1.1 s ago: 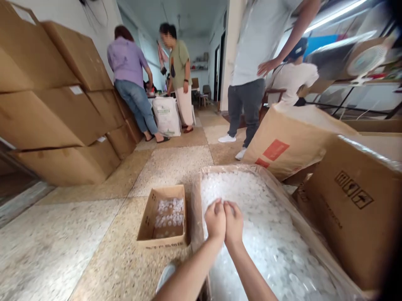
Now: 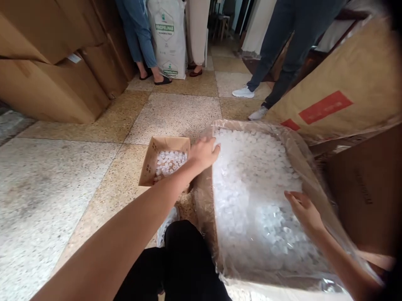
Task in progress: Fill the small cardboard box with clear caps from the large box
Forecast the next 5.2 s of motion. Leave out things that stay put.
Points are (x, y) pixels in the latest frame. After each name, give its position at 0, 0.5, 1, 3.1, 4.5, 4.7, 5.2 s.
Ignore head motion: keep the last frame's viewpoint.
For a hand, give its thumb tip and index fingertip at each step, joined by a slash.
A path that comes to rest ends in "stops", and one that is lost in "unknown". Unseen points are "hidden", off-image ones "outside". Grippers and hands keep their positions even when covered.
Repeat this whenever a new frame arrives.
handful of clear caps: hidden (249, 205) (258, 206) hidden hidden hidden hidden
left hand: (219, 146)/(216, 142) (238, 194)/(239, 196) (246, 192)/(253, 195) (243, 206)/(246, 211) (167, 162)/(170, 160) (206, 158)/(205, 152) (246, 209)/(244, 216)
right hand: (286, 191)/(287, 194) (257, 194)/(256, 195) (262, 195)/(257, 193) (252, 208)/(249, 206) (180, 153)/(188, 149) (233, 159)/(235, 158) unknown

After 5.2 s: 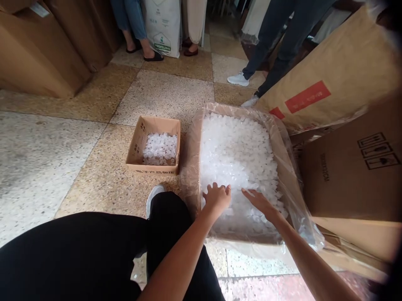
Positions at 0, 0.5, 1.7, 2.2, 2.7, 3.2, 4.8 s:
handful of clear caps: hidden (233, 201) (164, 135) hidden hidden hidden hidden
left hand: (228, 187)/(226, 194) (224, 185)/(228, 191) (143, 117)/(148, 113) (225, 165)/(227, 166) (225, 193)/(222, 190) (222, 190)/(227, 192) (178, 179)/(170, 173)

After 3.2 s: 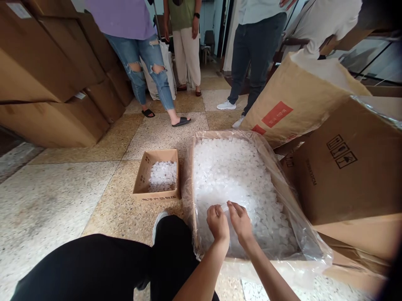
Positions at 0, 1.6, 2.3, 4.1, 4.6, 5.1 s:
small cardboard box: (158, 174) (157, 177) (138, 179) (234, 154) stops
handful of clear caps: hidden hidden hidden (228, 208) (248, 144) hidden
left hand: (217, 207)/(222, 208) (178, 202)/(172, 197) (164, 192)/(161, 194) (224, 198)/(227, 201) (252, 147)/(245, 130) (220, 200)/(214, 197)

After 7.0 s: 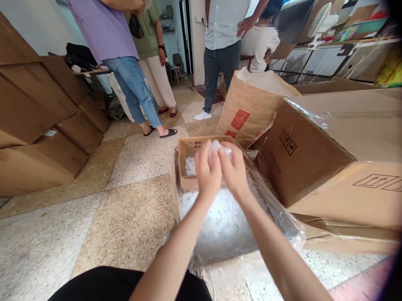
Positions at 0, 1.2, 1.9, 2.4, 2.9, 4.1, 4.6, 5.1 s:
handful of clear caps: hidden hidden hidden (211, 214) (201, 155) hidden hidden hidden
left hand: (213, 156)/(207, 146) (208, 199)/(207, 196) (198, 198)/(197, 196) (203, 206)/(204, 205) (194, 150)/(192, 141) (201, 201)/(205, 198) (197, 174)/(201, 170) (207, 213)/(207, 219)
right hand: (219, 155)/(222, 148) (217, 192)/(214, 197) (223, 191)/(228, 191) (209, 198)/(208, 202) (210, 147)/(209, 143) (206, 197)/(205, 196) (225, 167)/(229, 163) unknown

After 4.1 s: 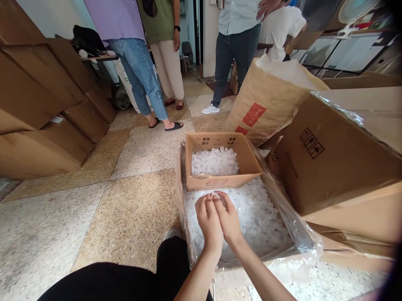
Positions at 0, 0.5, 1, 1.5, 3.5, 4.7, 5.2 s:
left hand: (208, 202)/(212, 198) (207, 173)/(210, 169) (212, 213)/(211, 219) (208, 196)/(214, 196) (205, 172)/(213, 165) (208, 195)/(202, 197) (210, 203)/(211, 210)
right hand: (215, 199)/(213, 196) (237, 166)/(241, 163) unknown

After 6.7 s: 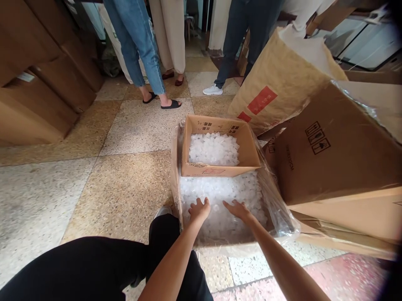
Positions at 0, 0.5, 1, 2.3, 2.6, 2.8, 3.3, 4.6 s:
handful of clear caps: hidden (209, 209) (222, 174) hidden hidden hidden hidden hidden
handful of clear caps: hidden hidden hidden hidden (214, 206) (213, 193) (219, 109) hidden
left hand: (205, 198)/(200, 202) (198, 199)/(200, 201) (204, 160)/(205, 148) unknown

